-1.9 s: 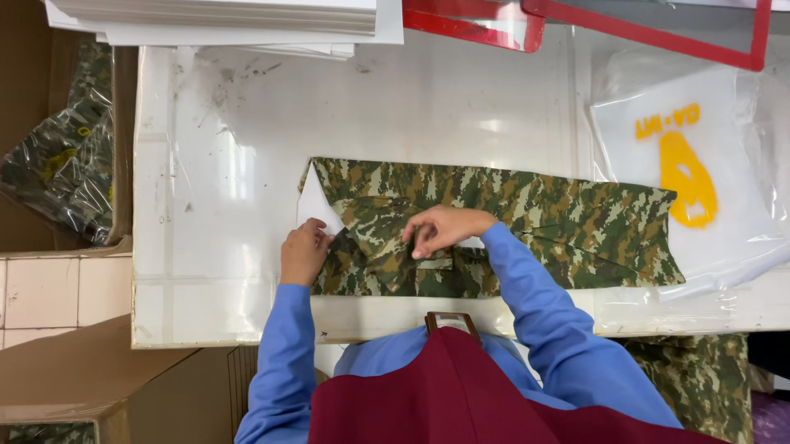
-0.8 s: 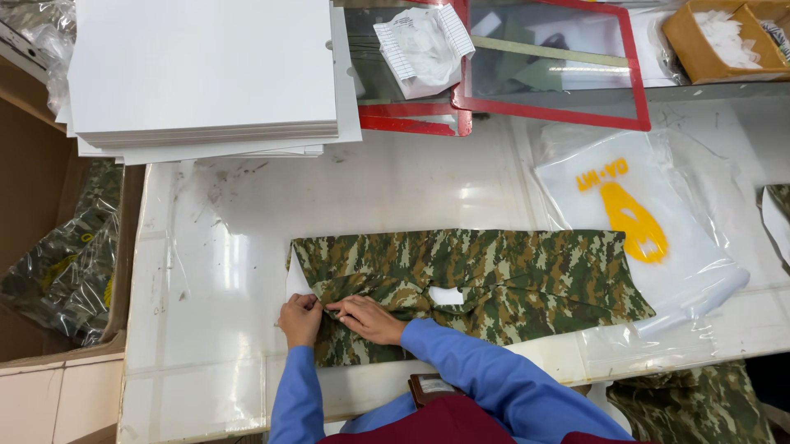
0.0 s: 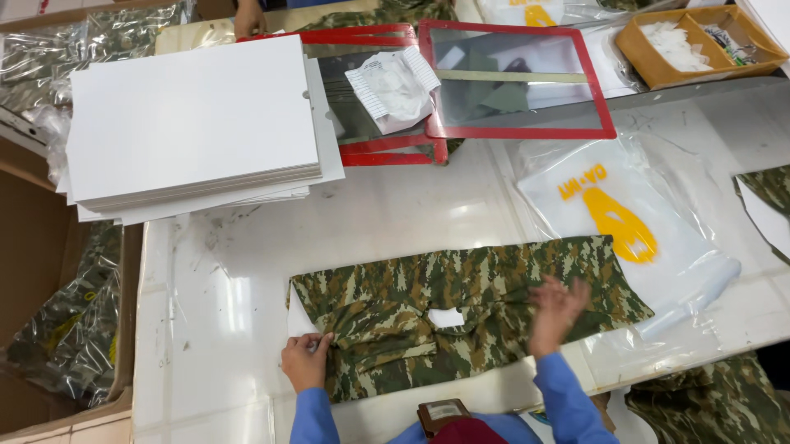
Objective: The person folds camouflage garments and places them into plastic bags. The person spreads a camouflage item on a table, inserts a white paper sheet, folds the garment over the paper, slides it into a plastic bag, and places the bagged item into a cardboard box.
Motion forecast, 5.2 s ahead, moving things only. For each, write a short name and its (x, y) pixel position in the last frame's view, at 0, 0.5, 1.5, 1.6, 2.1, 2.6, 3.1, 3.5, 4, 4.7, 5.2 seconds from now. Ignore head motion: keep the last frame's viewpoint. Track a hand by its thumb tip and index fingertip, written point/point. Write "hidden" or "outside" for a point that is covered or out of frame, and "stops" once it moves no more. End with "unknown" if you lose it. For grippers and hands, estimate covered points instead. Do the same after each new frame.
small clear plastic clip: hidden hidden (421, 83) (426, 160) (479, 302) (394, 262) (318, 329) (323, 328) (315, 336) stops
right hand: (552, 295)/(577, 288) (652, 247)/(681, 240) (419, 97)/(412, 87) (427, 167)/(421, 156) (486, 313)/(476, 315) (393, 266)/(394, 264) (325, 337)/(313, 336) (315, 328)/(312, 338) (313, 339)/(312, 344) (318, 337)/(303, 341) (332, 339)/(297, 346)

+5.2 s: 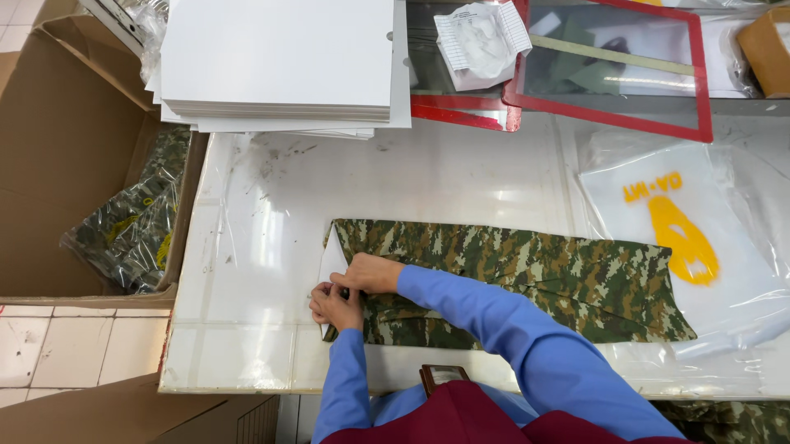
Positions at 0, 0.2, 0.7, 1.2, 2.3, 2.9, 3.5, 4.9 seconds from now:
folded camouflage shirt: (502, 284) (496, 281) (457, 270) (365, 267) (430, 256) (430, 265) stops
clear plastic bag with yellow emblem: (683, 244) (683, 244) (683, 244) (683, 244) (671, 248) (660, 256) (455, 242) (428, 248)
small clear plastic clip: (341, 281) (349, 274) (322, 262) hidden hidden hidden hidden hidden
left hand: (354, 282)/(344, 289) (346, 282)/(337, 285) (347, 302)/(349, 287) (287, 320)/(285, 307) (386, 331)/(381, 331) (381, 327)/(370, 314) (412, 304)/(414, 296) (372, 323)/(380, 308)
right hand: (358, 285)/(325, 282) (376, 291)/(351, 272) (606, 280)/(649, 283) (343, 341)/(327, 295) (600, 296)/(609, 283) (682, 259)/(674, 263) (415, 273)/(415, 272) (480, 304)/(504, 265)

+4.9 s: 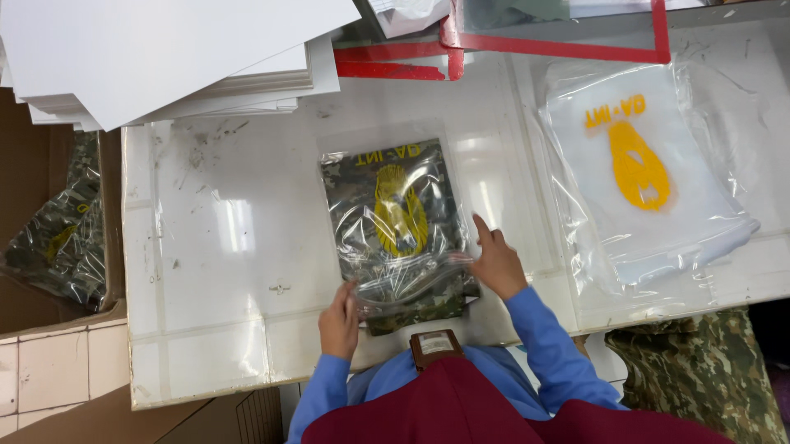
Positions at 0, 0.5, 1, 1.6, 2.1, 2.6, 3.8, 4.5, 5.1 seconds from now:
folded camouflage shirt: (397, 237) (397, 237) (397, 237) (408, 249) (408, 255) (398, 256) (404, 231) (316, 374) (169, 288)
clear plastic bag with yellow emblem: (395, 220) (360, 195) (365, 118) (350, 146) (341, 157) (358, 153) (402, 218) (314, 373) (181, 302)
left hand: (349, 308)/(355, 290) (345, 293)/(347, 271) (314, 151)/(293, 124) (337, 243)/(334, 208) (413, 183)/(420, 147) (433, 185)/(445, 174) (358, 337)/(361, 310) outside/(77, 432) (184, 424)/(144, 413)
right hand: (456, 270)/(475, 226) (457, 237)/(451, 235) (413, 118)/(421, 115) (424, 152)/(426, 151) (438, 171)/(447, 161) (437, 184)/(447, 157) (497, 284)/(494, 302) (351, 243)/(349, 254) (327, 327)/(316, 309)

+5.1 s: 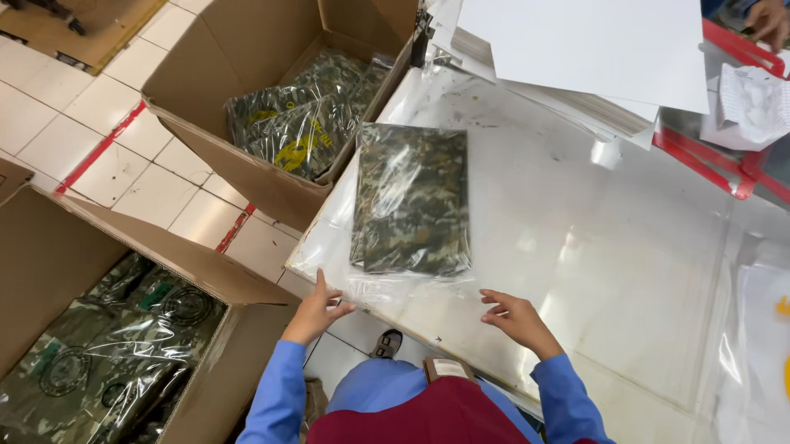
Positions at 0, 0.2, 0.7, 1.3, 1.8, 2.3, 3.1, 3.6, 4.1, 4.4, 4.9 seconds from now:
folded camouflage shirt: (412, 200) (402, 225) (390, 218) (394, 175) (390, 155) stops
clear plastic bag with yellow emblem: (411, 215) (402, 236) (390, 231) (390, 186) (385, 163) stops
left hand: (356, 302)/(323, 273) (358, 295)/(336, 291) (340, 305)/(319, 283) (329, 229)/(321, 226) (310, 291)/(294, 272) (344, 335)/(326, 328) outside/(515, 432) outside outside outside outside
right hand: (491, 311)/(487, 291) (479, 284)/(497, 266) (439, 273)/(439, 259) (413, 256)/(433, 235) (407, 262)/(435, 251) (427, 311)/(431, 298) outside outside outside unknown

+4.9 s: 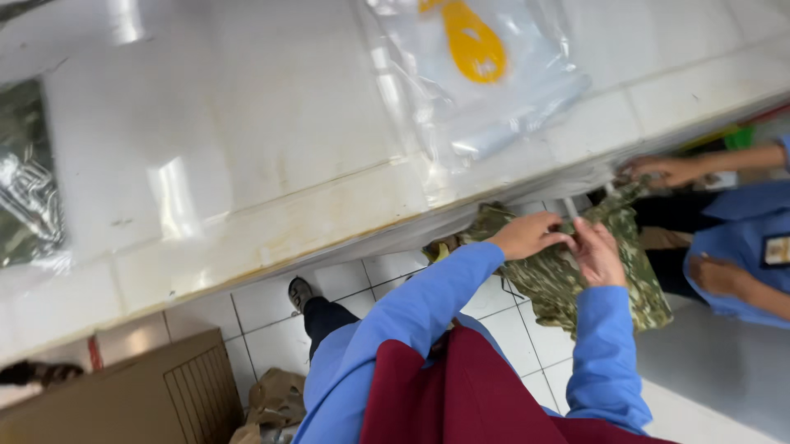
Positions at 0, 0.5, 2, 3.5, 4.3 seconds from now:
camouflage T-shirt: (574, 265) (587, 252) (522, 269) (145, 116) (248, 102)
left hand: (571, 243)/(563, 227) (541, 220)/(543, 221) (448, 261)/(469, 273) (23, 267)/outside (114, 283)/(114, 267)
right hand: (577, 221)/(588, 234) (609, 235)/(579, 235) (428, 203)/(416, 213) (450, 111)/(406, 79) (401, 142)/(415, 139)

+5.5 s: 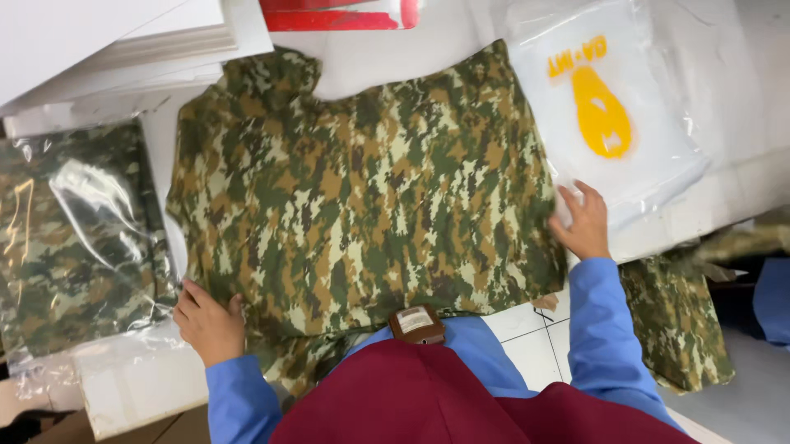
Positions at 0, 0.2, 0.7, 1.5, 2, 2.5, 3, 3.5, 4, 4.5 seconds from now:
stack of printed plastic bags: (607, 117) (611, 113) (642, 95) (636, 119) stops
white paper sheet: (62, 31) (62, 31) (62, 31) (62, 31) outside outside (43, 21) (69, 40) (374, 209) (281, 182)
left hand: (245, 305)/(188, 283) (281, 266)/(236, 241) (290, 260)/(251, 232) (204, 178)/(150, 158) (200, 207)/(165, 193) (216, 222)/(174, 207) (221, 132)/(171, 96) (278, 155)/(256, 156) (292, 354)/(260, 338) (298, 359)/(261, 360)
right hand: (549, 220)/(557, 187) (533, 185)/(545, 140) (567, 120)/(589, 89) (433, 133)/(425, 107) outside outside (255, 31)/outside (312, 100)/(299, 56) (460, 227)/(460, 217) (377, 214)/(381, 204)

